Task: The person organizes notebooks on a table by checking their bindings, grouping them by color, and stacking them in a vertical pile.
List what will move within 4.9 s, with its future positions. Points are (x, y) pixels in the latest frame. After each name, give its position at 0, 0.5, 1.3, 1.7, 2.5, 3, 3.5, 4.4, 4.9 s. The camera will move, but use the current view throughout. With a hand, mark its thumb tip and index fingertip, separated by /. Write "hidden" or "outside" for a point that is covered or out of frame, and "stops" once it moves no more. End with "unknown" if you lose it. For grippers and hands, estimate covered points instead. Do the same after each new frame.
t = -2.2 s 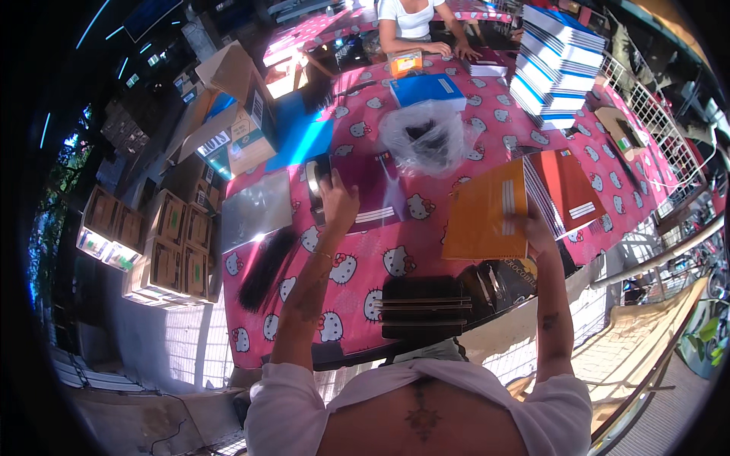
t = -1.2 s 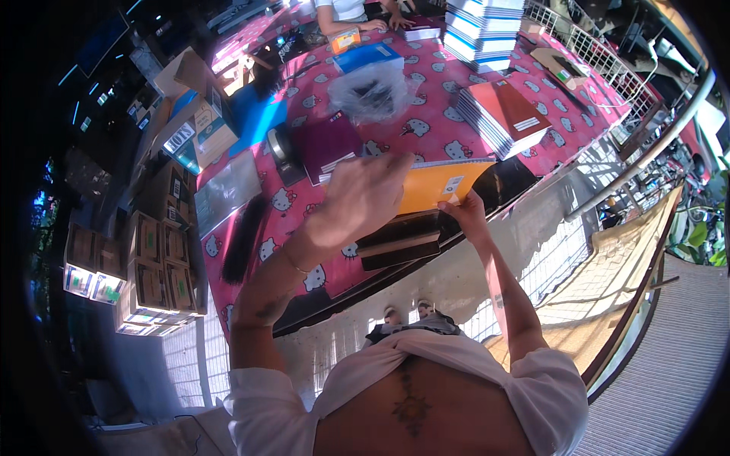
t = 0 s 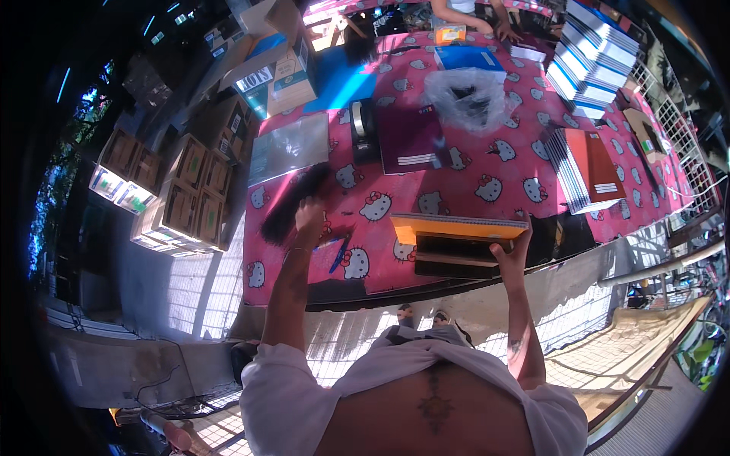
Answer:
orange notebook: (459, 229) (469, 227) (469, 226) (475, 226) (448, 226) (452, 228) (456, 223) (461, 231) (471, 227)
thin black spiral coil: hidden (352, 187) (397, 205) (408, 202) (419, 204) (410, 203) (422, 197) (440, 207) (441, 211)
left hand: (319, 204)/(317, 198) (349, 194)/(346, 179) (392, 209)/(391, 197) (398, 207)/(399, 198) (423, 211)/(411, 179) (412, 210)/(408, 198) (431, 218)/(408, 178) (437, 230)/(425, 189) (434, 221)/(431, 205)
right hand: (493, 239)/(511, 217) (408, 210)/(410, 202) (411, 210)/(411, 202) (420, 210)/(415, 199) (442, 213)/(439, 206) (451, 214)/(447, 205) (448, 214)/(445, 205) (443, 218)/(451, 200) (491, 237)/(487, 215)

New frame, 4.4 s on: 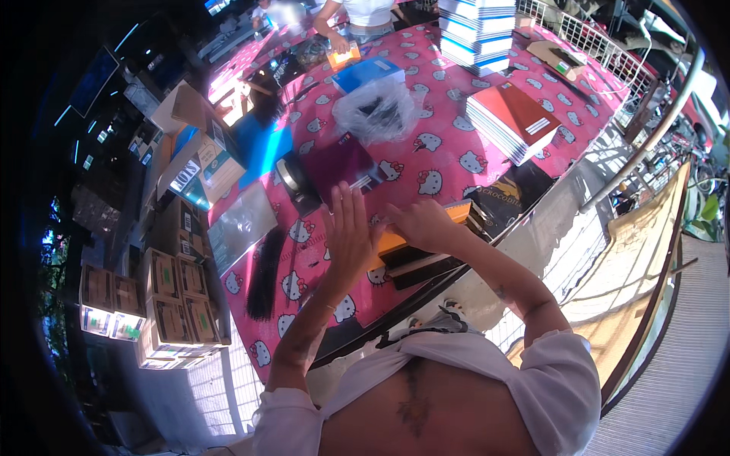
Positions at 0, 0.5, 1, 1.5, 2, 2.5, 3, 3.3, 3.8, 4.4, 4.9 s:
orange notebook: (411, 237) (432, 221) (425, 224) (419, 223) (406, 224) (400, 225) (394, 215) (413, 217) (411, 234) (421, 246) (439, 202)
black slotted notebook stand: (420, 263) (420, 263) (420, 263) (420, 263) (420, 263) (420, 263) (397, 259) (422, 252) (415, 256) (420, 248) (420, 248)
blue-handled pliers: (312, 298) (312, 298) (312, 298) (312, 298) (312, 298) (312, 298) (312, 298) (312, 298) (305, 297) (368, 250) hidden
thin black spiral coil: (382, 226) (384, 229) (380, 228) (377, 229) (391, 218) (395, 217) (395, 204) (429, 208) (429, 201) (443, 209) (448, 167)
left hand: (390, 247)/(362, 217) (382, 240)/(372, 229) (403, 239)/(369, 211) (428, 269)/(414, 238) (435, 225)/(407, 193) (454, 233)/(428, 195) (470, 246)/(449, 208) (368, 276)/(342, 257) (320, 294)/(315, 287) (354, 241)/(374, 240) (349, 264)/(339, 252)
right hand: (390, 234)/(389, 215) (442, 228)/(428, 211) (435, 230)/(422, 215) (434, 226)/(422, 211) (435, 227)/(424, 214) (434, 232)/(425, 219) (442, 231)/(435, 220) (447, 259)/(450, 244) (402, 247)/(398, 229) (384, 218)/(389, 213) (477, 183)/(479, 165)

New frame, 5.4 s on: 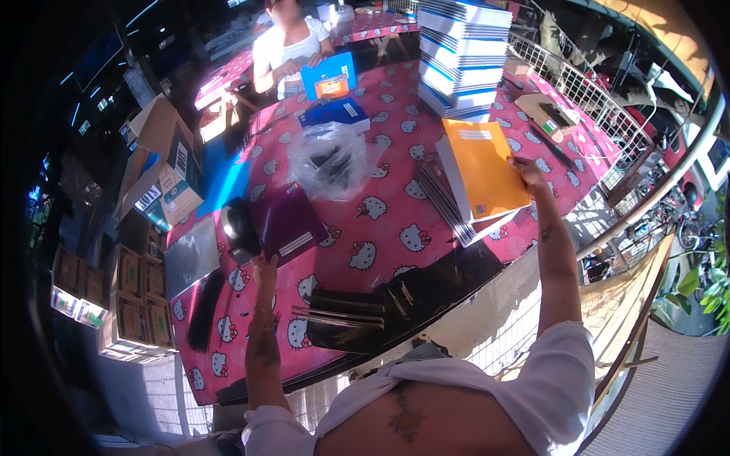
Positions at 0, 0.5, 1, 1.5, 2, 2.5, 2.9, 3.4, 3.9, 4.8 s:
orange notebook: (486, 169) (482, 180) (491, 205) hidden hidden hidden hidden hidden hidden hidden
maroon notebook: (287, 223) (300, 208) (462, 152) (473, 183) (477, 181) (470, 186) (471, 183) (479, 198) (481, 208) (477, 223)
stack of red-covered spiral notebooks: (459, 203) (459, 203) (459, 203) hidden hidden hidden (474, 201) (472, 223) (475, 236) (480, 239)
blue-handled pliers: hidden hidden (270, 339) (270, 339) (270, 339) (270, 339) (270, 339) (270, 339) (270, 339) (410, 275)
left hand: (274, 255)/(260, 252) (274, 220)/(273, 211) (444, 189)/(429, 161) (469, 217)/(452, 204) (511, 237)/(504, 214) (513, 227)/(510, 227) (447, 198)/(437, 189) (409, 260)/(380, 252) (269, 301)/(247, 302) (406, 277)/(401, 266)
right hand: (509, 161)/(507, 161) (495, 170)/(494, 168) (486, 167)/(479, 170) (483, 175)/(482, 161) (467, 160)/(466, 139) (463, 148)/(459, 136) (487, 181)/(479, 180) (495, 179)/(475, 173) (497, 191)/(471, 180) (443, 231)/(425, 217)

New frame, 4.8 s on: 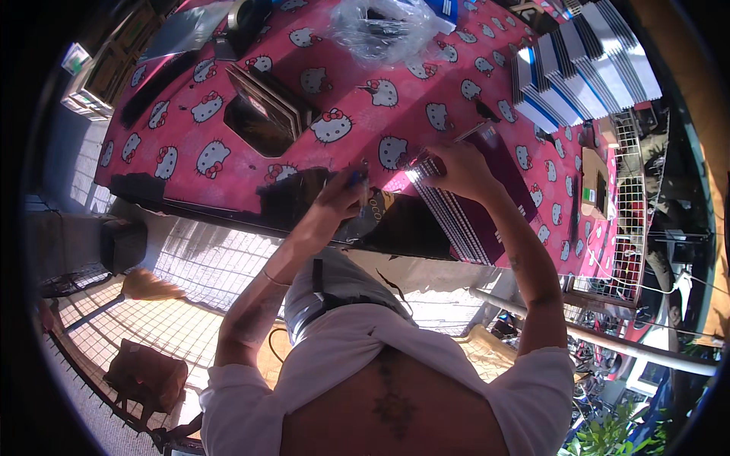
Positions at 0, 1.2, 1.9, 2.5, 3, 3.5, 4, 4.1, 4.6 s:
blue-handled pliers: (359, 185) (416, 191) (414, 195) (414, 193) (414, 195) (413, 197) stops
left hand: (355, 184)/(361, 169) (429, 179)/(431, 192) (426, 179)/(425, 190) (425, 183)/(425, 198) (423, 178)/(423, 192) (422, 183)/(422, 192) (418, 187)/(417, 199) stops
right hand: (431, 176)/(427, 147) (426, 147)/(427, 138) (420, 150)/(423, 140) (420, 144)/(425, 137) (415, 155)/(425, 151) (414, 158)/(421, 152) (410, 153)/(419, 146) stops

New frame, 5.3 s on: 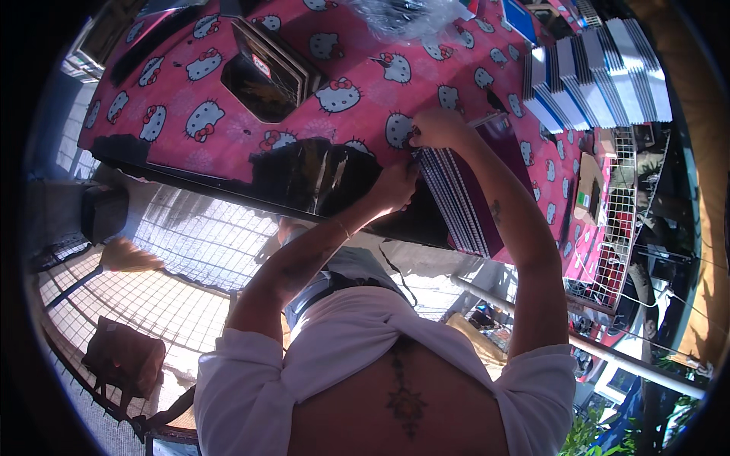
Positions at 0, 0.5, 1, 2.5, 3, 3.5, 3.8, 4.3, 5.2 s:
blue-handled pliers: (413, 171) (412, 170) (411, 167) hidden hidden hidden (372, 127) (360, 154) (421, 174)
left hand: (419, 169)/(417, 176) (418, 168)/(418, 178) (416, 169)/(417, 180) (376, 174)/(373, 151) (357, 170)/(358, 144) (434, 93)/(427, 69) (495, 125)/(501, 120) (346, 161)/(347, 125) (412, 158)/(415, 168)
right hand: (414, 142)/(421, 133) (410, 146)/(418, 135) (412, 144)/(416, 137) (414, 57)/(412, 64) outside (563, 60)/(517, 9) (591, 137)/(557, 65) (527, 148)/(515, 109) (443, 160)/(443, 134)

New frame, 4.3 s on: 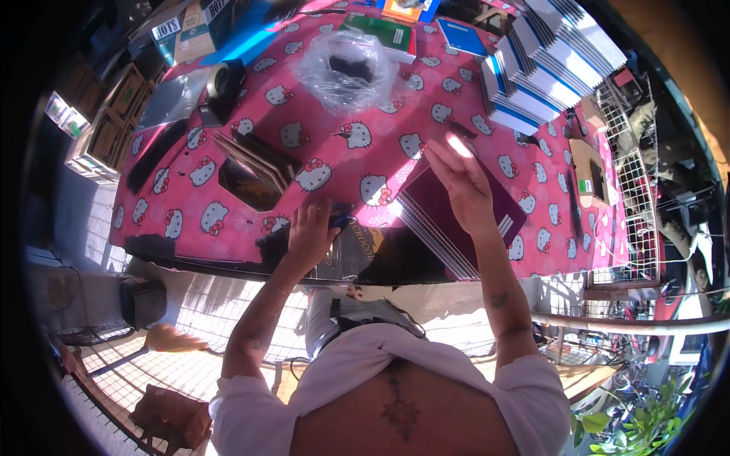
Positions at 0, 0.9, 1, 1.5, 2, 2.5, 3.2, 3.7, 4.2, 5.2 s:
blue-handled pliers: (339, 221) (383, 224) (386, 208) (381, 215) (383, 229) stops
left hand: (336, 229)/(326, 199) (382, 211)/(391, 219) (385, 214)/(389, 217) (384, 216)/(388, 215) (382, 215)/(392, 225) (384, 223)/(391, 222) (386, 222)/(378, 215) (388, 226)/(384, 217) (384, 222)/(378, 215) (382, 226)/(381, 228)
right hand: (469, 166)/(448, 136) (413, 204)/(404, 182) (412, 204)/(404, 182) (409, 207)/(405, 184) (407, 205)/(401, 190) stops

